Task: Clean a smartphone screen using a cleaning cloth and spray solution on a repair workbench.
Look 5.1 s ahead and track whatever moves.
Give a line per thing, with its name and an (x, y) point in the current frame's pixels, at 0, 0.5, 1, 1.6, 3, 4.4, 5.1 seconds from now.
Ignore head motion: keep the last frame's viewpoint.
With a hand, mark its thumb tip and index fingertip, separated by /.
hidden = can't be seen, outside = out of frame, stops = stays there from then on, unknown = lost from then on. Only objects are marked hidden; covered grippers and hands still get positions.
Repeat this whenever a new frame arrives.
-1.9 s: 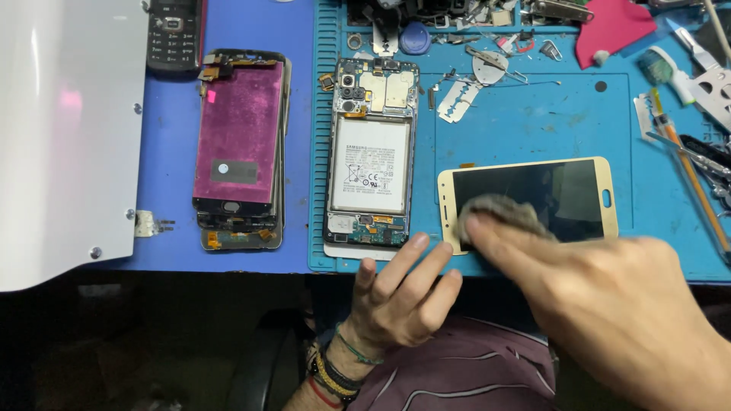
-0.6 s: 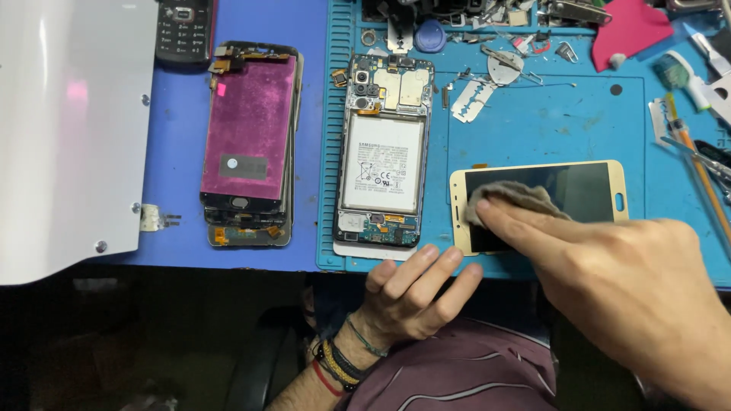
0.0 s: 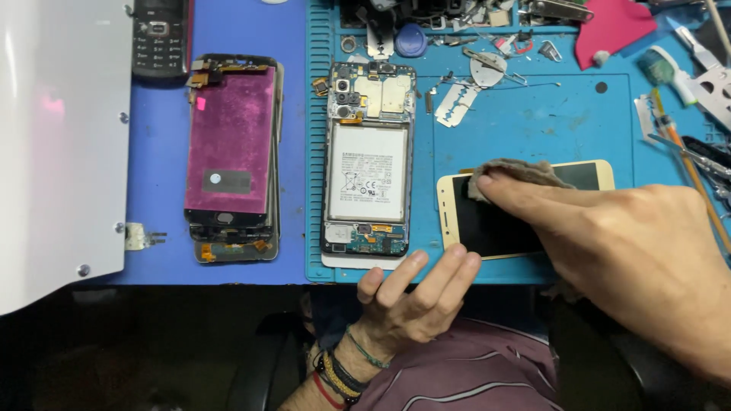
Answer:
grey cleaning cloth: (516, 176) (469, 183) (496, 205) (559, 144) (608, 249) (530, 184) (512, 222)
gold-framed smartphone screen: (527, 210) (533, 205) (532, 209) (527, 212) (583, 215) (567, 213) (554, 214)
left hand: (464, 256)/(476, 255) (468, 265)/(478, 253) (475, 264)/(483, 256) (467, 258)/(481, 256) (545, 254)/(505, 141) (507, 263)/(477, 112) (503, 263)/(473, 136)
right hand: (556, 222)/(494, 175) (497, 231)/(452, 180) (539, 260)/(481, 211) (571, 185)/(531, 140) (632, 323)/(613, 273) (554, 239)/(509, 176) (542, 279)/(487, 227)

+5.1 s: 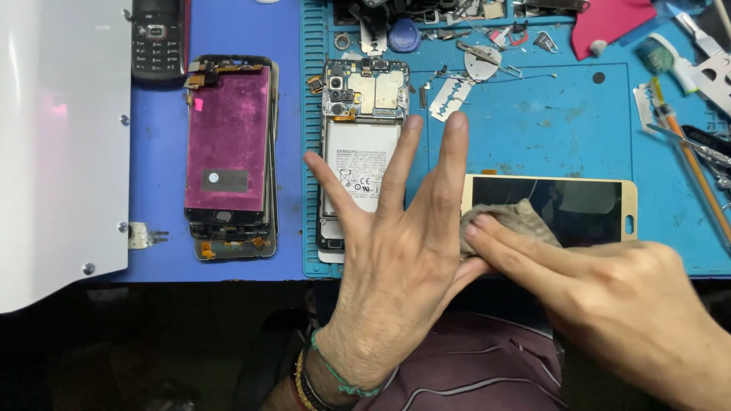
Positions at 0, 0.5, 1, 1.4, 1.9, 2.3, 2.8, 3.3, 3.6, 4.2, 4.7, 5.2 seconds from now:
grey cleaning cloth: (508, 224) (511, 197) (512, 215) (511, 209) (517, 246) (576, 264) (592, 264) (625, 261) (527, 246) (685, 261) (649, 250) (664, 267)
gold-framed smartphone screen: (548, 217) (554, 219) (548, 227) (539, 233) (537, 236) (544, 238) (548, 237) (566, 230) (577, 224) (568, 228) (565, 224) (572, 226)
left hand: (500, 266)/(461, 137) (501, 293)/(459, 191) (495, 284)/(467, 199) (508, 274)/(469, 195) (506, 284)/(474, 198) (511, 287)/(483, 201) (503, 283)/(480, 200) (522, 285)/(485, 190) (524, 281)/(491, 185) (520, 284)/(477, 193) (533, 295)/(502, 209) (539, 295)/(505, 209)
right hand: (541, 282)/(482, 229) (537, 256)/(481, 191) (555, 269)/(487, 216) (542, 266)/(478, 205) (574, 297)/(499, 251) (598, 323)/(551, 272) (611, 322)/(563, 275) (653, 318)/(595, 269) (544, 302)/(492, 251) (706, 316)/(655, 263) (662, 298)/(606, 244) (672, 329)/(627, 252)

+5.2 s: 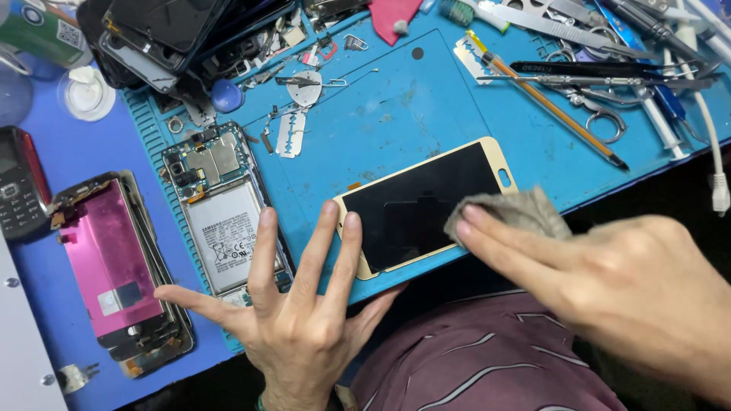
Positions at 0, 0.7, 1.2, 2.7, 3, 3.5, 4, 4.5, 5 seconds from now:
grey cleaning cloth: (512, 215) (507, 186) (545, 214) (546, 217) (543, 215) (495, 130) (518, 220) (422, 168) (396, 251)
gold-framed smartphone screen: (425, 208) (423, 209) (428, 208) (430, 211) (425, 211) (426, 212) (423, 212) (406, 220) (399, 227)
left hand: (420, 286)/(362, 218) (414, 284)/(361, 217) (420, 287)/(364, 216) (420, 285)/(365, 219) (416, 285)/(359, 219) (415, 289)/(355, 219) (411, 287)/(354, 220) (404, 281)/(325, 219) (401, 267)/(321, 228)
right hand: (543, 269)/(472, 215) (553, 236)/(481, 183) (569, 270)/(504, 206) (603, 268)/(510, 218) (588, 264)/(513, 218) (535, 175)/(471, 127) (561, 267)/(481, 222) (470, 214)/(396, 171) (457, 301)/(370, 259)

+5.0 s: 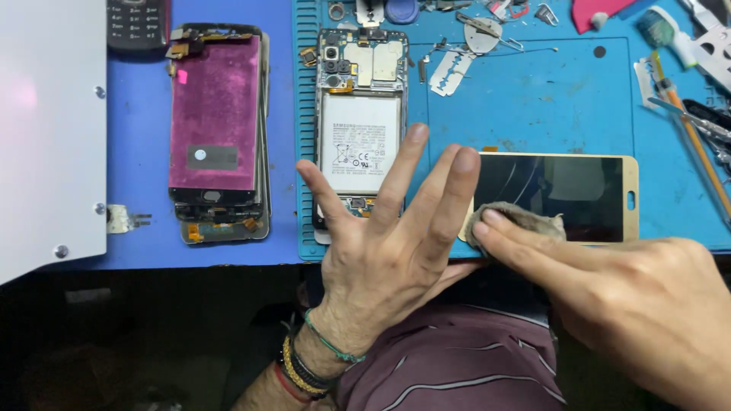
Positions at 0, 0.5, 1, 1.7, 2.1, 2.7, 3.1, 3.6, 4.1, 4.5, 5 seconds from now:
grey cleaning cloth: (516, 221) (500, 181) (498, 178) (494, 160) (526, 328) (560, 238) (505, 224) (498, 195) (505, 338) (527, 334) (512, 302)
gold-framed smartphone screen: (548, 198) (542, 197) (545, 201) (558, 200) (550, 200) (548, 200) (559, 206) (565, 210) (565, 188) stops
left hand: (506, 240)/(475, 167) (504, 238)/(461, 161) (503, 235)/(461, 165) (511, 245)/(469, 161) (513, 242)/(471, 167) (496, 257)/(464, 160) (492, 237)/(464, 159) (514, 248)/(457, 143) (513, 262)/(467, 150) (522, 326)/(513, 265) (500, 309)/(493, 315)
right hand: (556, 291)/(491, 219) (527, 239)/(469, 181) (534, 229)/(469, 178) (528, 209)/(468, 160) (576, 350)/(518, 321) (589, 272)/(549, 245) (524, 273)/(479, 231) (508, 245)/(471, 186) (552, 358)/(503, 315) (567, 341)/(526, 321) (547, 310)/(523, 305)

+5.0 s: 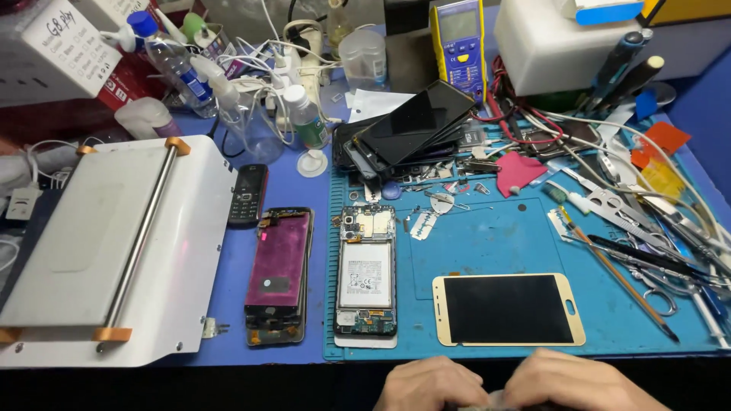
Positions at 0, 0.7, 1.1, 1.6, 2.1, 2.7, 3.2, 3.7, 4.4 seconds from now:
grey cleaning cloth: (493, 403) (427, 404) outside (384, 375) (393, 388) (379, 354) stops
clear spray bottle: (247, 118) (247, 118) (237, 103) outside outside outside (475, 409) (468, 399) (463, 388)
left hand: (479, 402)/(476, 409) outside/(435, 404) (402, 392)/(405, 383) (362, 344)/(388, 335) (373, 348)/(403, 333) (366, 352)/(372, 307) stops
right hand: outside (216, 109)/(226, 38) (222, 99)/(214, 64) outside/(458, 343) outside/(454, 374) outside/(446, 394) outside/(445, 368) outside/(441, 349) (444, 410)/(434, 339)

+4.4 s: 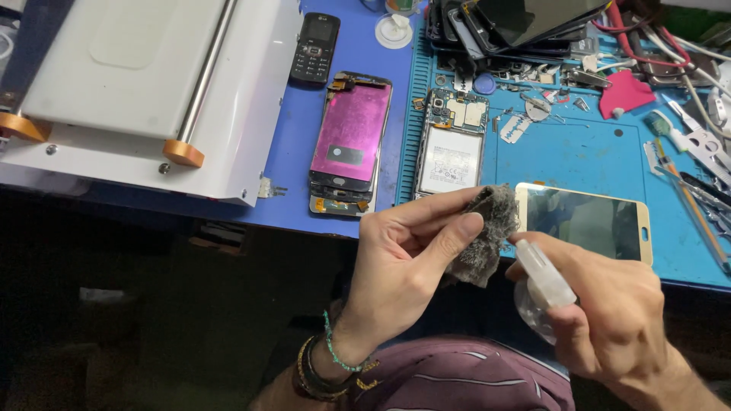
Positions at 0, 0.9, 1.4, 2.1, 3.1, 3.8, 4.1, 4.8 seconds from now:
grey cleaning cloth: (484, 235) (463, 258) (462, 245) (533, 271) (591, 290) (608, 274) (632, 233) (553, 244)
gold-framed smartphone screen: (584, 225) (584, 225) (584, 225) (584, 225) (584, 225) (584, 225) (584, 225) (609, 225)
clear spray bottle: (544, 292) outside outside outside outside outside outside hidden
left hand: (476, 230)/(482, 194) (452, 227)/(456, 189) (447, 218)/(443, 180) (514, 254)/(505, 219) (603, 308)/(586, 283) (606, 332)/(610, 306) (565, 290)/(575, 263) (539, 290)/(559, 277)
right hand: (550, 301)/(522, 242) outside outside (543, 259)/(540, 265) (583, 291)/(578, 273) (612, 286)/(623, 269) (645, 266)/(638, 243) (588, 295)/(554, 249)

